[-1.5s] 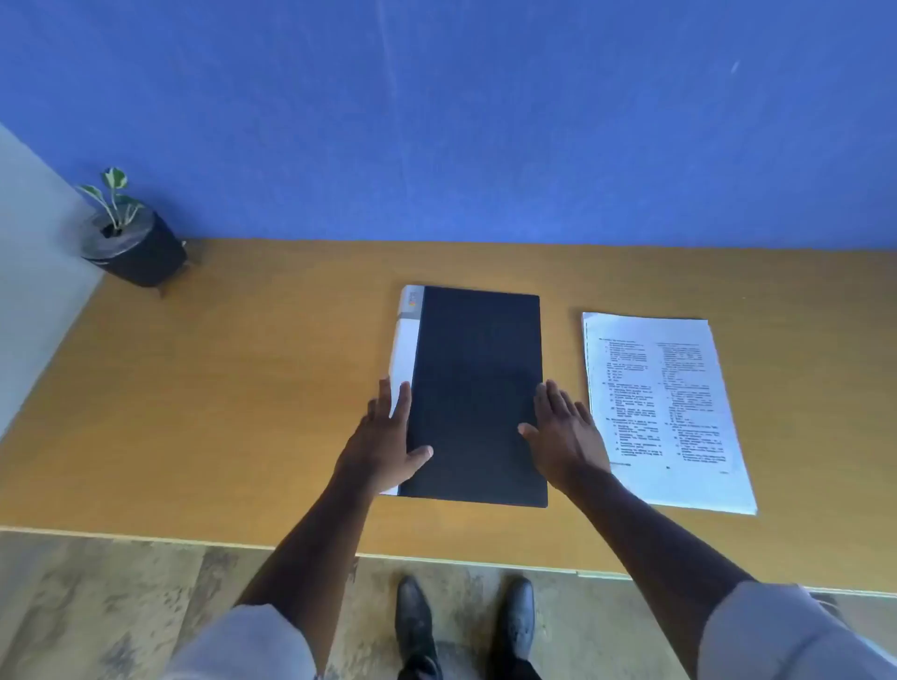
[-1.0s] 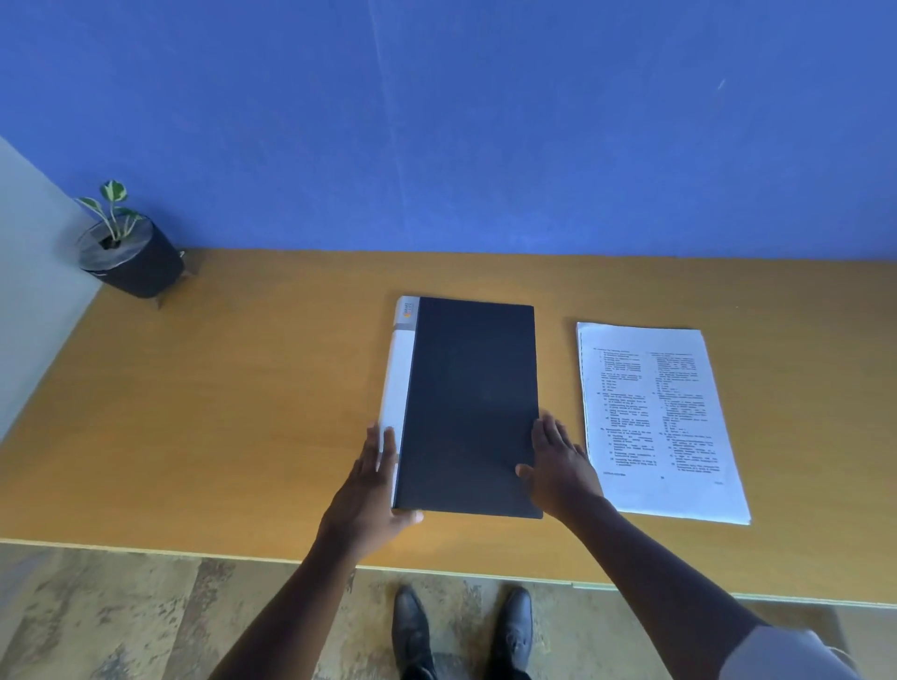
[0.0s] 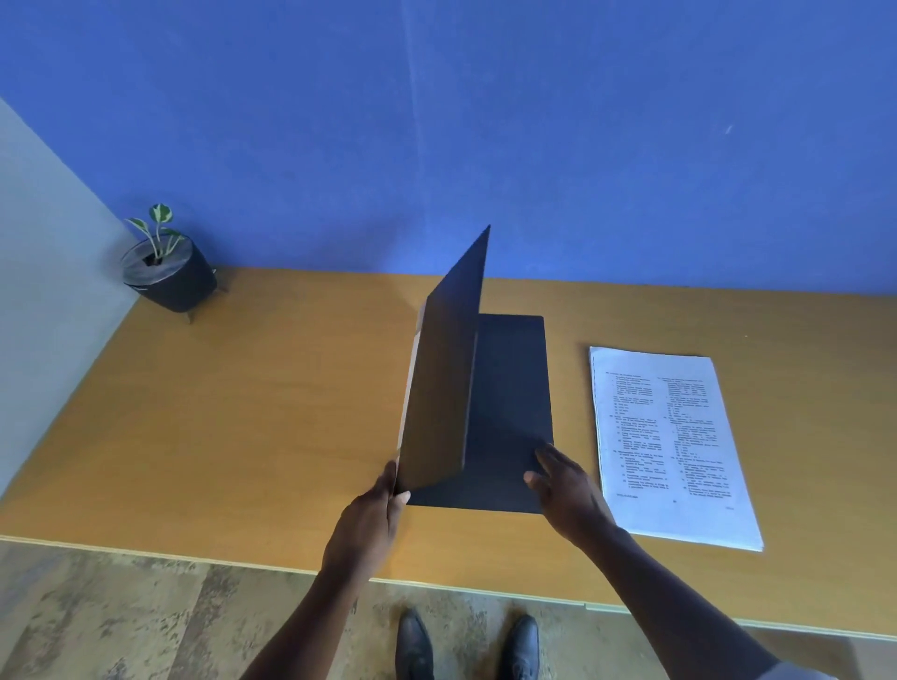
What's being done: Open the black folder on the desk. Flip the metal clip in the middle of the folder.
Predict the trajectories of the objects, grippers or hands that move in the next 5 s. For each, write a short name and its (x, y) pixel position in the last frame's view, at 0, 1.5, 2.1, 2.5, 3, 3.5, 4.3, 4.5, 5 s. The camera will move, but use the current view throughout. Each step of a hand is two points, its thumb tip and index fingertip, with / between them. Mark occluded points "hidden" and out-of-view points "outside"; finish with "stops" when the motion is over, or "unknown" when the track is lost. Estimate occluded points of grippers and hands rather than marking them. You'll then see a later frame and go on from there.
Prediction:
black folder: (474, 407) (402, 406) (404, 403) stops
left hand: (399, 487)/(391, 455) (360, 490)/(370, 513) (389, 434)/(390, 429) (415, 414)/(404, 406) (420, 418)/(396, 412) (418, 375)/(395, 382) (416, 358)/(415, 351) (411, 358)/(408, 350) (449, 406)/(449, 385)
right hand: (530, 471)/(533, 451) (518, 500)/(532, 451) (492, 451)/(513, 416) (480, 427)/(502, 396) stops

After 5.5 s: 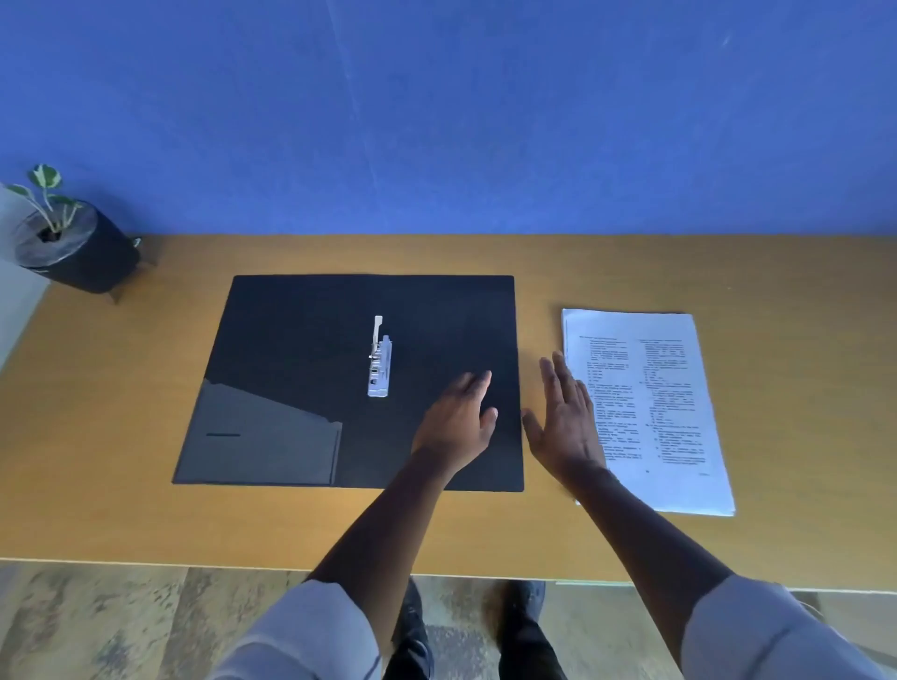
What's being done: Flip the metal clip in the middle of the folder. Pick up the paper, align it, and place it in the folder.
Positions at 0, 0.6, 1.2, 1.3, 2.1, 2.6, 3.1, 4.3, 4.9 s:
stack of printed paper: (645, 407) (645, 407) (642, 409) (644, 408) (643, 412) (648, 409) (619, 375) (560, 342) (561, 340)
left hand: (492, 405)/(484, 368) (576, 411)/(561, 377) (597, 392)/(580, 388) (595, 394)/(585, 398) (599, 388)/(586, 387) (599, 383)/(609, 382) (565, 355)/(578, 346) (470, 365)/(479, 375) (470, 365)/(478, 385)
right hand: (528, 410)/(549, 359) (668, 420)/(694, 373) (687, 426)/(706, 399) (688, 426)/(707, 401) (689, 428)/(706, 399) (685, 426)/(704, 397) (679, 388)/(679, 382) (631, 374)/(617, 354) (636, 374)/(620, 361)

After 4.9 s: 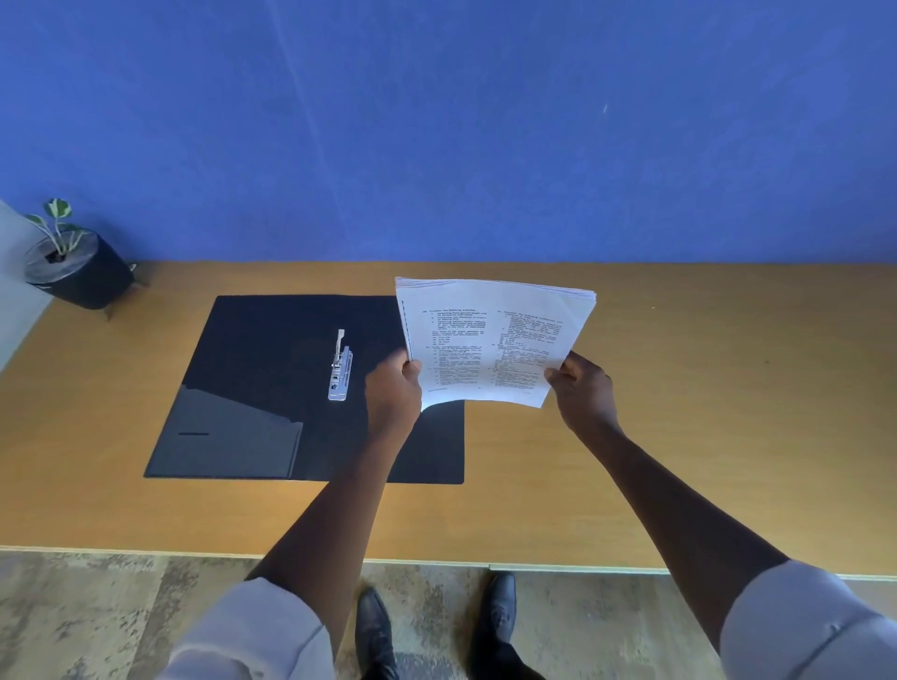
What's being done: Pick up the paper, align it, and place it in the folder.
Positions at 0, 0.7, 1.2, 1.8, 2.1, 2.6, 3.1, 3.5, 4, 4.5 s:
stack of printed paper: (489, 344) (448, 368) (422, 381) (405, 385) (400, 385) stops
left hand: (410, 364)/(415, 380) (377, 383)/(371, 399) (362, 394)/(360, 394) (342, 406)/(341, 397) (336, 404)/(336, 395) (333, 402)/(334, 394) (332, 399)/(332, 391) (331, 399)/(331, 391) (325, 402)/(327, 395) (315, 410)/(322, 402)
right hand: (553, 373)/(540, 361) (511, 375)/(508, 371) (481, 382)/(479, 378) (460, 386)/(457, 380) (453, 387)/(452, 381) (452, 390)/(450, 390) (452, 385)/(452, 383) (451, 382)/(450, 380) (449, 383)/(452, 384) (470, 389)/(457, 386)

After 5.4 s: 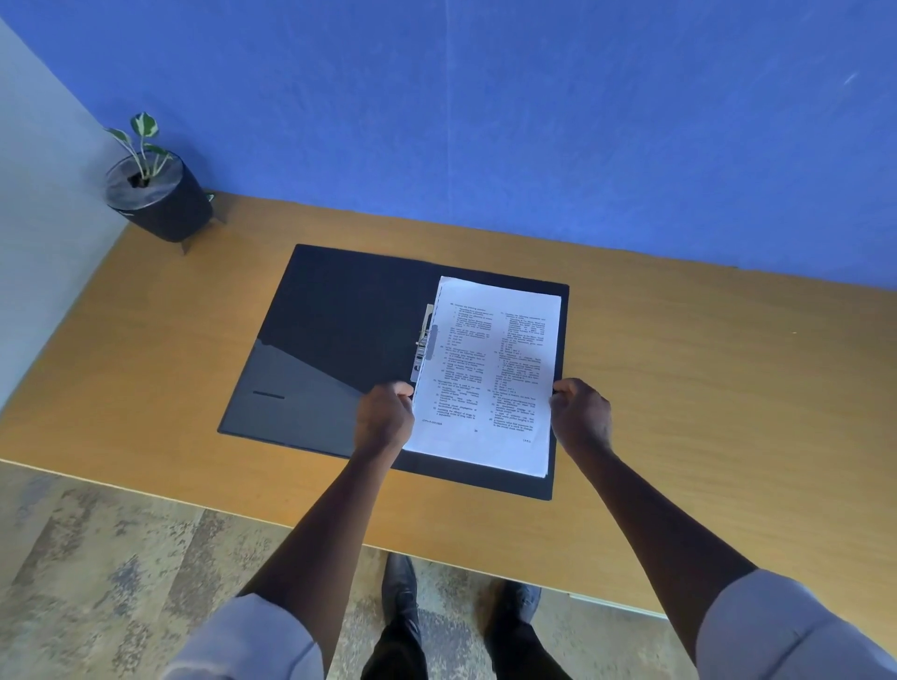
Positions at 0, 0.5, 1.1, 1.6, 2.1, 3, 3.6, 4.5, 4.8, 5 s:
left hand: (398, 396)/(408, 389) (394, 440)/(412, 408) (405, 448)/(412, 424) (402, 448)/(408, 430) (405, 454)/(412, 421) (414, 455)/(400, 407) stops
right hand: (564, 399)/(554, 388) (532, 471)/(537, 433) (533, 477)/(525, 447) (533, 475)/(525, 445) (529, 467)/(535, 426) (564, 371)/(560, 359) (534, 313)/(539, 292) (508, 313)/(520, 285) (509, 314)/(522, 282) (496, 345)/(508, 310)

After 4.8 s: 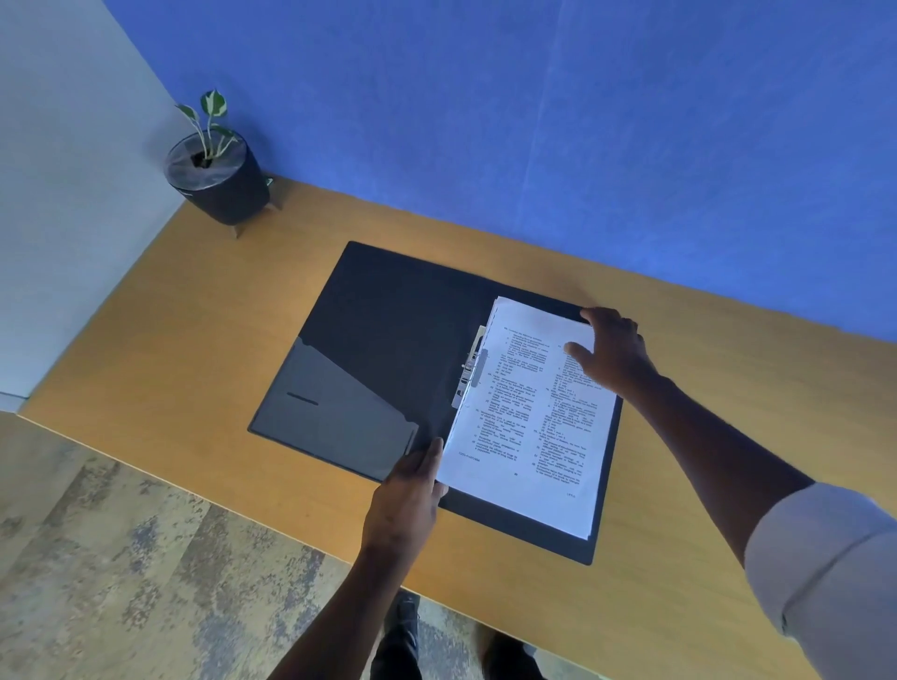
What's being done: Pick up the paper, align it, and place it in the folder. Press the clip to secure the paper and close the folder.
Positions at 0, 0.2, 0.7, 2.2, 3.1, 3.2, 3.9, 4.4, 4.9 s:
left hand: (446, 490)/(436, 440) (446, 490)/(438, 439) (446, 493)/(439, 441) (463, 341)/(477, 340) (465, 404)/(447, 379) (465, 405)/(445, 381) (463, 404)/(446, 383) (463, 399)/(447, 378) (402, 401)/(382, 381)
right hand: (568, 347)/(587, 314) (550, 380)/(568, 342) (510, 400)/(551, 361) stops

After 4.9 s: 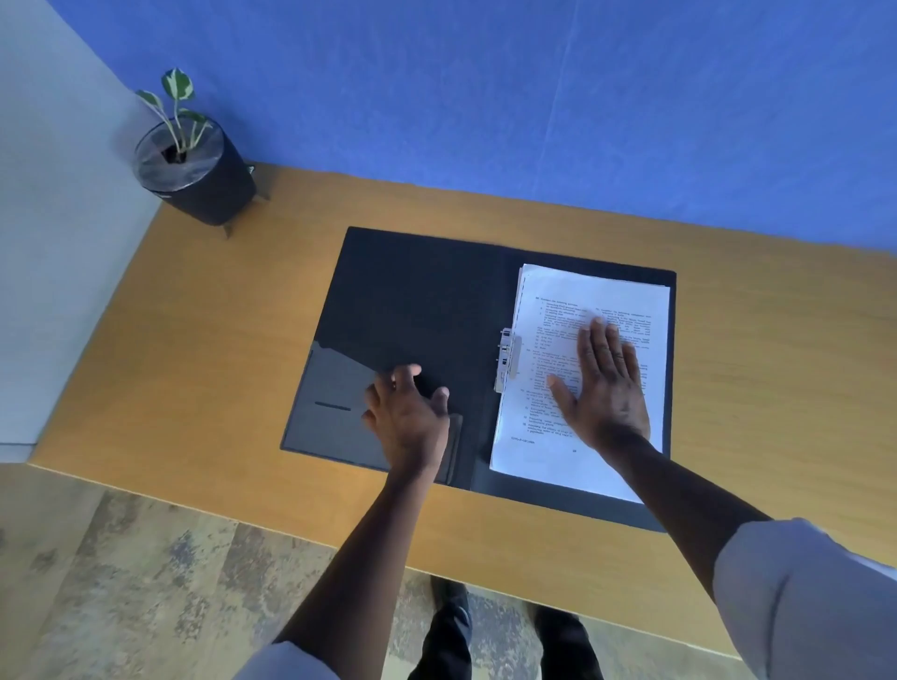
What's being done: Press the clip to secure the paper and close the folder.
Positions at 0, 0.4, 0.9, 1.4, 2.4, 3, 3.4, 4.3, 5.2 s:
black folder: (488, 370) (488, 370) (489, 371) (486, 369) (569, 394) (604, 382) (594, 387) stops
left hand: (442, 392)/(417, 374) (393, 409)/(347, 405) (285, 410)/(265, 438) (275, 341)/(282, 354) (554, 325)/(524, 358) (715, 396)/(698, 410) (700, 411)/(686, 422) (673, 427)/(658, 408) (563, 413)/(551, 360)
right hand: (556, 374)/(592, 327) (556, 373)/(592, 327) (556, 374)/(594, 326) (557, 372)/(592, 325) (623, 379)/(655, 334) (724, 418)/(755, 370) (730, 427)/(765, 379) (734, 424)/(767, 377) (644, 441)/(687, 399)

